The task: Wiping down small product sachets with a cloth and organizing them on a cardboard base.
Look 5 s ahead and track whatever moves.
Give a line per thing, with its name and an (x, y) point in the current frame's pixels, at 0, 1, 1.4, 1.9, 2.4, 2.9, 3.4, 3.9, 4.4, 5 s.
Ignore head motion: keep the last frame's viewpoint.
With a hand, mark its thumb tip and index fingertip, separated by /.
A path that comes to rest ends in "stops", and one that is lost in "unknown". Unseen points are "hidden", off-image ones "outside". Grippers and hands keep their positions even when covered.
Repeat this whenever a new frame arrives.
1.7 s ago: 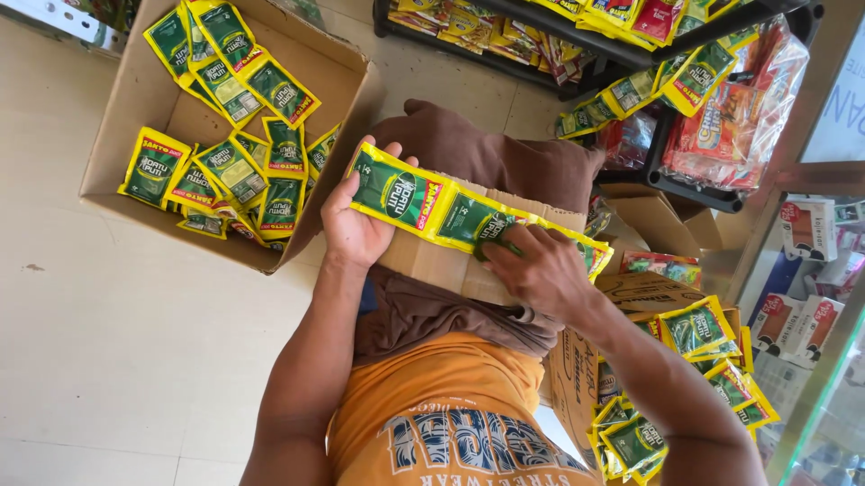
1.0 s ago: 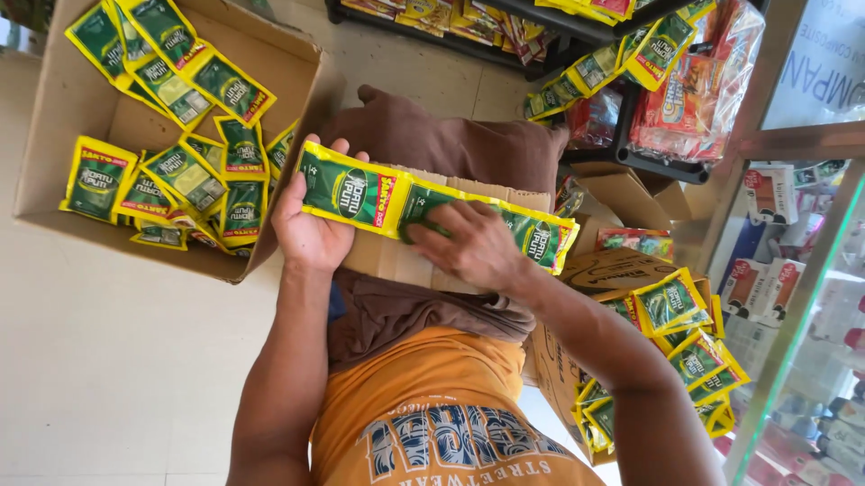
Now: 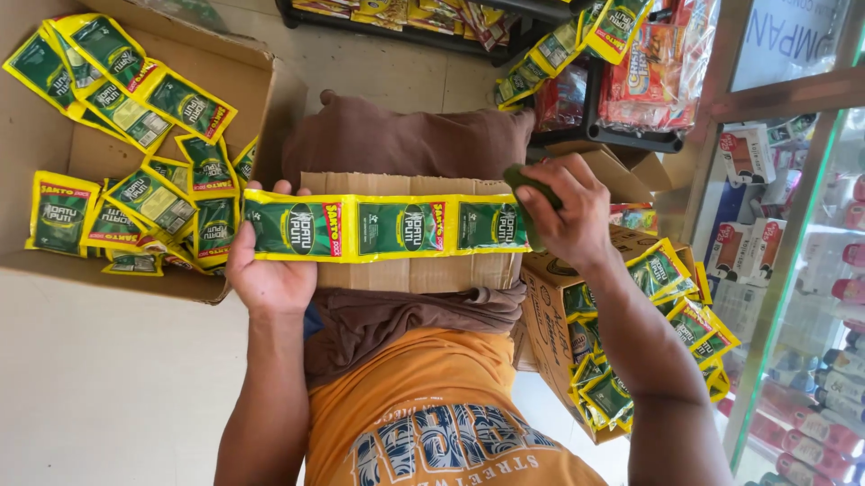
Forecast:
strip of green and yellow sachets: (392, 227) (404, 224) (404, 225) (404, 223) (404, 223) (404, 225) (403, 223) (410, 224) (398, 224) (398, 225)
dark green wiping cloth: (531, 192) (418, 194) (420, 193) (418, 193) (418, 191) (416, 188) (408, 197) (467, 226) (450, 196) (447, 206)
left hand: (246, 224)/(253, 182) (266, 251)/(230, 240) (471, 314)/(487, 297) (466, 320)/(455, 291) (467, 320)/(468, 289) (465, 324)/(464, 295) (396, 216)/(388, 180) (400, 221)/(410, 190) (435, 237)/(431, 204) (434, 239)/(430, 205)
right hand: (520, 190)/(520, 171) (411, 210)/(410, 188) (413, 208)/(412, 187) (413, 209)/(413, 188) (413, 209)/(411, 188) (414, 204)/(412, 184) (406, 211)/(406, 193) (456, 234)/(461, 219) (446, 206)/(449, 200) (445, 210)/(449, 206)

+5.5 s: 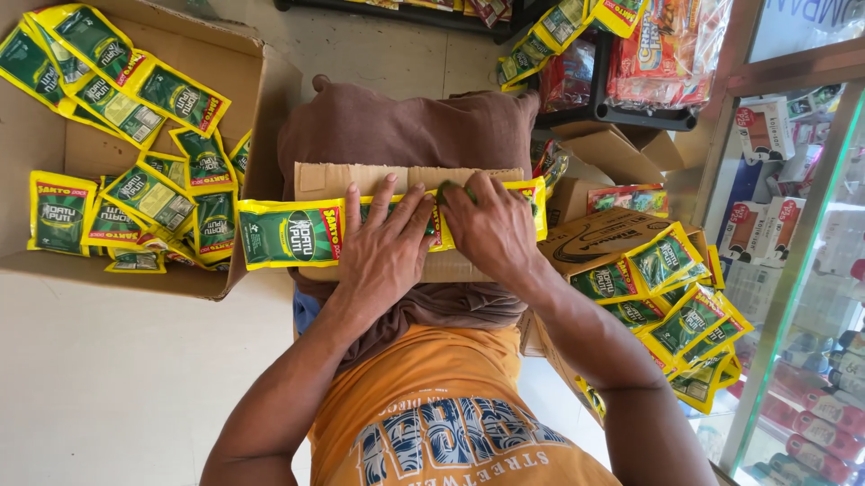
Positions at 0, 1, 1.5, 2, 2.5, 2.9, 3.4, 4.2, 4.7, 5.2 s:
strip of green and yellow sachets: (395, 223) (393, 230) (394, 228) (389, 230) (386, 229) (384, 225) (368, 227) stops
dark green wiping cloth: (449, 193) (535, 193) (537, 193) (562, 228) (356, 219) (335, 209) (333, 206) (285, 221) (287, 221) (216, 236)
left hand: (433, 237)/(427, 202) (491, 237)/(510, 208) (489, 239)/(511, 210) (479, 259)/(506, 241) (249, 229)/(251, 221) (232, 225)/(250, 225) (226, 227)/(244, 239) (213, 223)/(240, 242) (193, 232)/(232, 239) (175, 237)/(232, 237)
right hand: (445, 202)/(451, 193) (523, 197)/(528, 181) (526, 196)/(530, 182) (547, 228)/(551, 212) (348, 234)/(346, 215) (326, 222)/(326, 211) (323, 226)/(325, 211) (281, 236)/(282, 219) (282, 234)/(278, 213) (209, 244)/(199, 222)

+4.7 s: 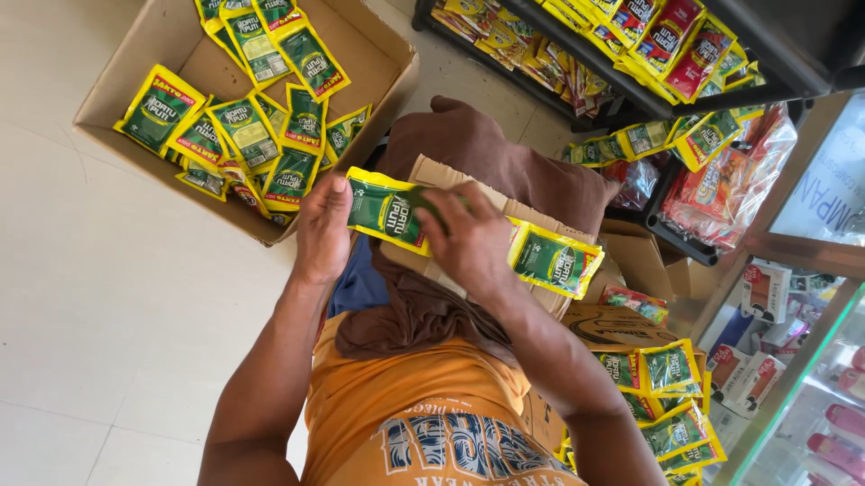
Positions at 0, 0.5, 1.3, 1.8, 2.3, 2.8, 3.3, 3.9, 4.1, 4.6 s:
strip of green and yellow sachets: (476, 235) (482, 236) (483, 222) (487, 225) (482, 225) (484, 228) (473, 220) (466, 219) stops
dark green wiping cloth: (424, 205) (371, 193) (406, 216) (403, 218) (533, 262) (515, 261) (547, 223) (583, 267) (603, 274) (637, 272)
left hand: (339, 180)/(362, 200) (335, 178)/(367, 198) (357, 177)/(371, 147) (362, 171)/(373, 158) (351, 164)/(359, 162) (351, 166)/(357, 166) (339, 162)/(350, 162) (333, 159)/(341, 158) (344, 165)/(355, 163) (346, 172)/(357, 163)
right hand: (415, 214)/(420, 196) (363, 197)/(365, 176) (391, 224)/(389, 210) (397, 220)/(392, 217) (524, 273)/(526, 265) (509, 268)/(509, 262) (538, 229)/(545, 223) (578, 269)/(583, 256) (599, 277)/(604, 266) (626, 273)/(640, 258)

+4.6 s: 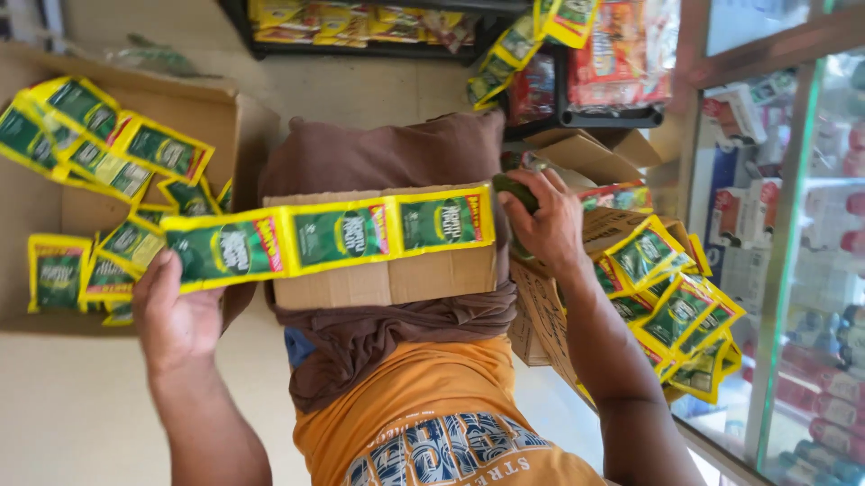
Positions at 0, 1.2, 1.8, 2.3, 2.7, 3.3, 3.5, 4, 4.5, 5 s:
strip of green and yellow sachets: (335, 234) (355, 189) (394, 236) (397, 234) (405, 235) (397, 233) (396, 234) (385, 232) (389, 227) (396, 223)
dark green wiping cloth: (514, 192) (529, 176) (547, 253) (279, 240) (468, 206) (331, 223) (431, 199) (380, 213) (343, 207) (361, 230)
left hand: (173, 257)/(181, 243) (209, 248)/(198, 240) (220, 262)/(237, 243) (248, 250)/(267, 254) (256, 243)/(272, 252) (239, 239)/(267, 255) (235, 241)/(257, 262) (227, 233)/(244, 224) (257, 224)/(260, 204) (262, 217)/(263, 196)
right hand: (504, 198)/(510, 175) (516, 191)/(528, 166) (534, 250)/(537, 237) (269, 268)/(271, 236) (450, 212)/(460, 199) (326, 240)/(334, 217) (422, 214)/(428, 203) (379, 225)/(384, 203) (341, 222)/(346, 205) (352, 242)/(351, 226)

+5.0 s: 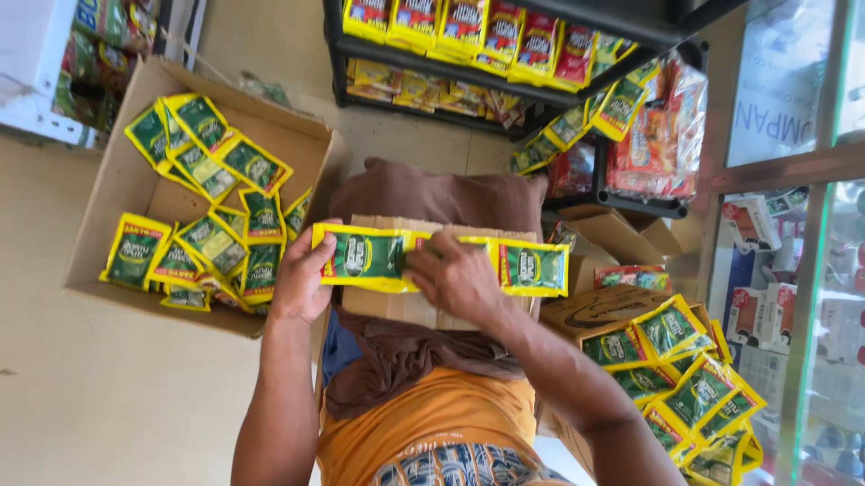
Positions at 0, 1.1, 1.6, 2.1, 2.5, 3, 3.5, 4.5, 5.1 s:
dark green wiping cloth: (418, 261) (403, 271) (430, 241) (365, 241) (344, 218) (423, 206) (422, 266) (491, 269) (482, 307)
left hand: (331, 237)/(334, 219) (336, 235)/(340, 218) (287, 239)/(333, 203) (284, 236)/(346, 191) (280, 245)/(347, 198) (323, 256)/(328, 213) (316, 264)/(319, 218) (472, 297)/(471, 248) (466, 306)/(464, 248)
right hand: (409, 270)/(410, 256) (396, 275)/(400, 266) (417, 224)/(416, 215) (362, 254)/(360, 238) (333, 240)/(337, 215) (405, 215)/(411, 196) (414, 275)/(418, 264) (484, 281)/(487, 268) (481, 306)/(486, 301)

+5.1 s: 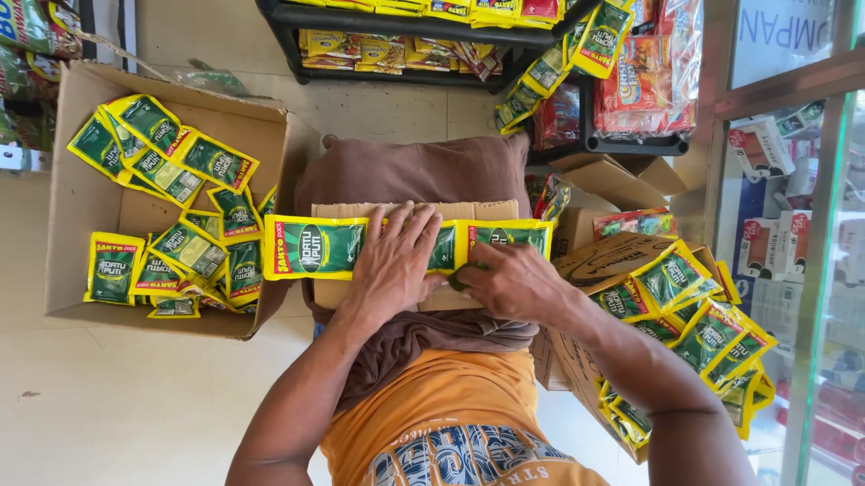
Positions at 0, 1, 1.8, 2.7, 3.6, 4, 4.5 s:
dark green wiping cloth: (462, 277) (558, 243) (549, 238) (281, 229) (205, 242) (410, 246) (288, 275)
left hand: (447, 277)/(437, 216) (515, 270)/(527, 224) (515, 274)/(524, 227) (259, 236)/(285, 247) (196, 253)/(266, 252) (263, 238)/(283, 256) (267, 237)/(279, 257)
right hand: (461, 276)/(466, 270) (547, 248)/(552, 231) (539, 244)/(544, 227) (288, 242)/(286, 226) (215, 252)/(210, 231) (399, 263)/(392, 245) (287, 286)/(287, 278)

